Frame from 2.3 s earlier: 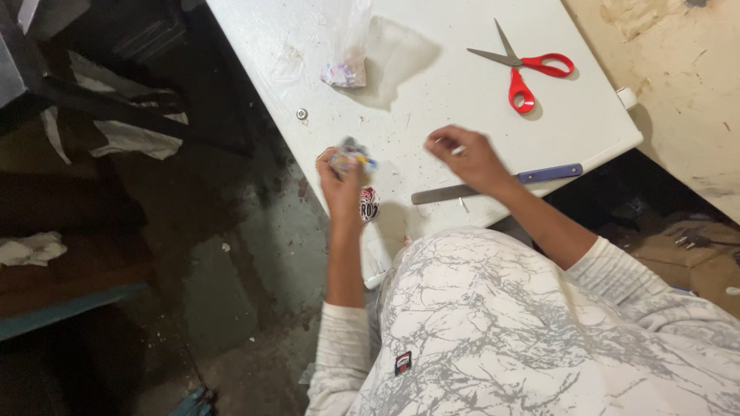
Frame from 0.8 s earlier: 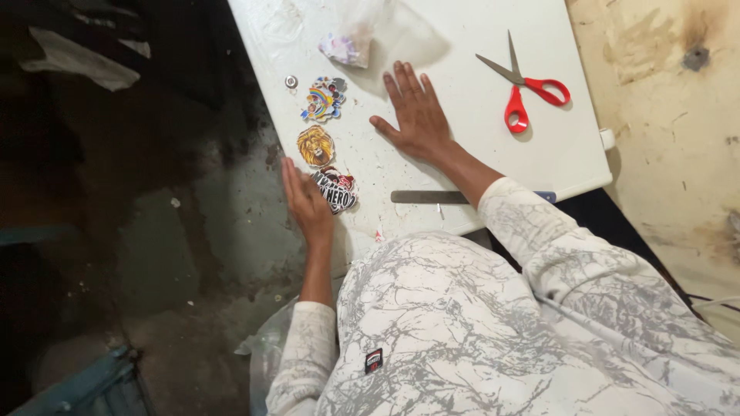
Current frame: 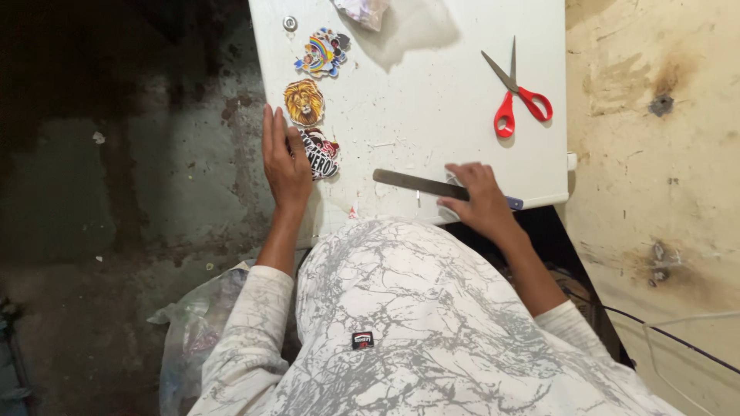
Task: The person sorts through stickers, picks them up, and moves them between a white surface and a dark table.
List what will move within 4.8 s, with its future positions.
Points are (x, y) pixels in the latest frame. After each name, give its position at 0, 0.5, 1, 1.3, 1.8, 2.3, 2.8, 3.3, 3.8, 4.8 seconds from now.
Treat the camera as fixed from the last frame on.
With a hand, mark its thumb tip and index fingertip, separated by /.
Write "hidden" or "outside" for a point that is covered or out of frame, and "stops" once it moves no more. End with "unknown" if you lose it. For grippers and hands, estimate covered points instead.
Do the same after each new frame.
long knife with blue handle: (446, 190) (482, 154) (512, 125) stops
left hand: (291, 128)/(279, 108) (294, 130)/(282, 112) (292, 131)/(282, 113) (289, 131)/(280, 114) (282, 136)/(275, 116) (266, 207)/(271, 177) (252, 234)/(277, 204) (266, 238)/(280, 225) (233, 357)/(244, 357) (248, 270)/(241, 260)
right hand: (440, 199)/(450, 166) (481, 171)/(488, 160) (410, 214)/(446, 167) (372, 158)/(394, 113) (392, 213)/(375, 198) (364, 221)/(378, 182) (274, 261)/(275, 217) (297, 249)/(281, 228) (319, 270)/(303, 248) (319, 266)/(293, 222)

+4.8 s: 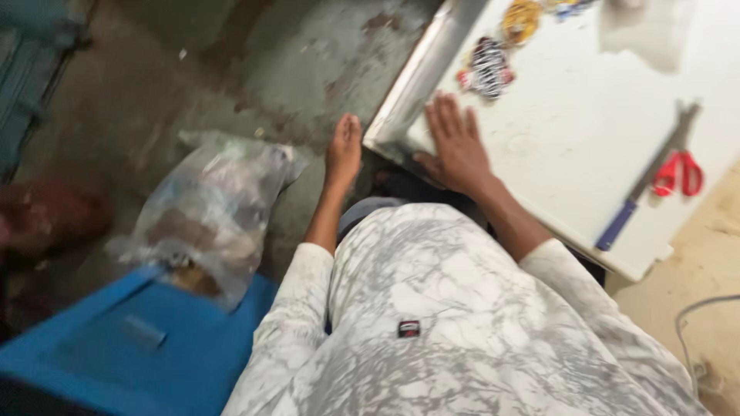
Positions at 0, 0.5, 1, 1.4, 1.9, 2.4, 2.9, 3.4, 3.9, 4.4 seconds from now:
left hand: (351, 120)/(342, 114) (361, 137)/(357, 132) (334, 184)/(330, 172) (353, 154)/(349, 146) (397, 109)/(397, 104) (486, 73)/(462, 60) (493, 67)/(468, 58) (487, 72)/(460, 67) (466, 72)/(445, 72) (458, 79)/(441, 75)
right hand: (418, 158)/(435, 102) (420, 151)/(422, 101) (422, 150)/(419, 103) (434, 152)/(417, 109) (536, 164)/(565, 141) (551, 144)/(584, 115) (565, 140)/(600, 112) (572, 142)/(609, 115) (584, 149)/(616, 124) (585, 153)/(610, 131)

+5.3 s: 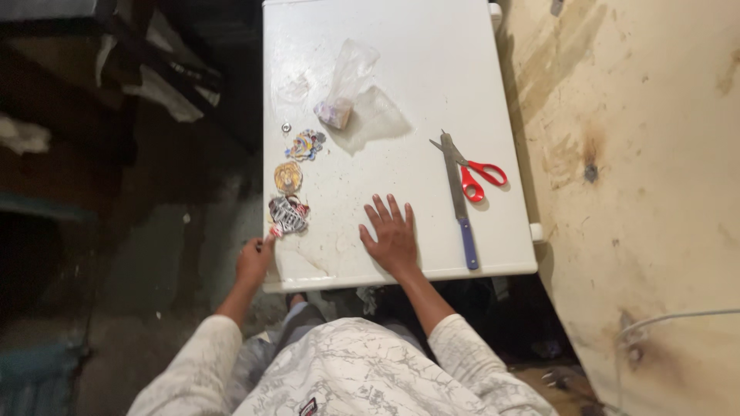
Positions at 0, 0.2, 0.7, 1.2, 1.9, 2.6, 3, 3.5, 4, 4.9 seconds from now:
left hand: (271, 237)/(265, 244) (270, 239)/(268, 245) (268, 240)/(266, 238) (262, 239)/(259, 241) (227, 154)/(232, 155) (205, 59)/(214, 60) (247, 36)/(257, 30) (280, 54)/(310, 11) (284, 47)/(324, 2) (282, 43)/outside
right hand: (362, 228)/(367, 206) (355, 227)/(361, 205) (341, 218)/(355, 201) (328, 217)/(347, 202) (335, 204)/(351, 194) (343, 189)/(365, 193) (338, 170)/(369, 182) (368, 155)/(397, 172) (379, 131)/(406, 152) (377, 55)/(380, 68)

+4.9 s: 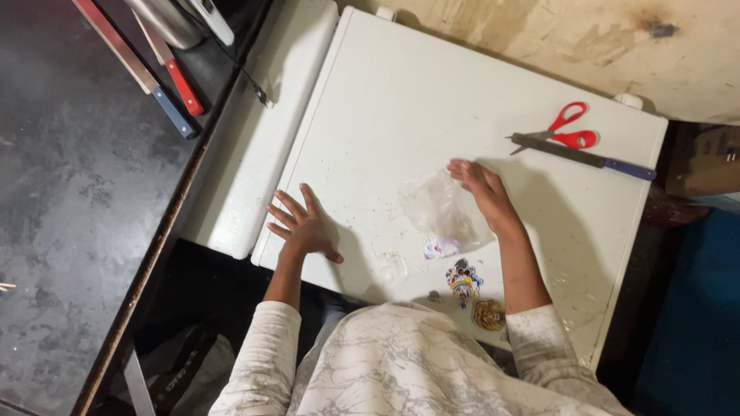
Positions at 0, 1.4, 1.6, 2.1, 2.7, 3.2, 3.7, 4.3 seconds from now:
clear plastic bag with small stickers: (439, 215) (307, 185) (290, 210) (288, 250) (324, 221) (325, 203) (335, 181) (372, 195)
left hand: (345, 257)/(298, 186) (303, 236)/(308, 221) (287, 260)/(288, 246) (296, 287)/(292, 273) (298, 254)/(301, 220) (280, 223)/(292, 220) (287, 225)/(288, 213) (325, 250)/(301, 239)
right hand: (468, 167)/(453, 167) (341, 187)/(335, 182) (325, 202)/(319, 203) (317, 246)/(309, 246) (365, 217)/(358, 209) (394, 201)/(392, 203) (404, 178)/(402, 177) (471, 195)/(467, 192)

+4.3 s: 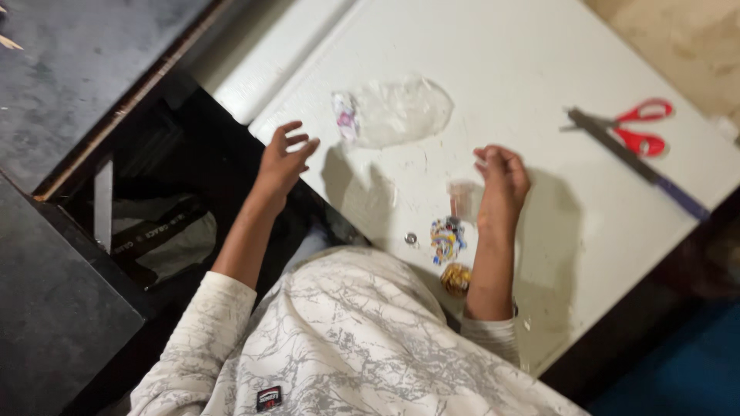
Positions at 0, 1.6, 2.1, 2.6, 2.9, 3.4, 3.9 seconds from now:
small toothpick container with white cap: (462, 200) (462, 200) (462, 200) (462, 200) (462, 200) (441, 203) (447, 193)
left hand: (316, 143)/(298, 127) (220, 381)/(195, 332) (236, 232)/(199, 171) (334, 155)/(315, 113) (338, 172)/(323, 136) (358, 196)/(347, 132) (356, 200)/(352, 156)

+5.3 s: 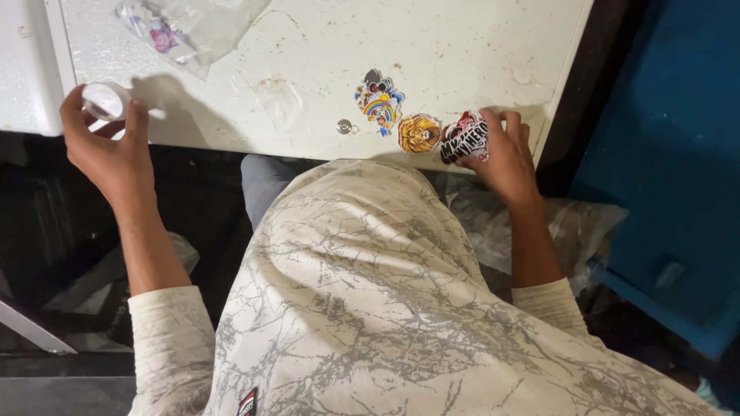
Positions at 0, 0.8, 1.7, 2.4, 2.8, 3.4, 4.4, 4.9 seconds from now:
colorful sticker stack with rainbow on top: (379, 102) (379, 102) (379, 102) (379, 102) (380, 103) (379, 109) (415, 85) (422, 79)
sticker stack with MY HERO lettering on top: (465, 138) (465, 142) (513, 110) (299, 97) (283, 98) (283, 100) (270, 91) (269, 91)
left hand: (138, 117)/(90, 93) (247, 105)/(214, 61) (310, 100)/(299, 76) (297, 98)/(298, 96) (278, 98)/(280, 98) (279, 97)/(281, 96) (266, 94)/(221, 68) (367, 145)/(367, 123)
right hand: (459, 171)/(481, 113) (461, 153)/(491, 123) (501, 118)/(508, 103) (383, 79)/(398, 47) (377, 112)/(389, 81) (377, 115)/(388, 92) (413, 91)/(418, 80) (435, 70)/(439, 59)

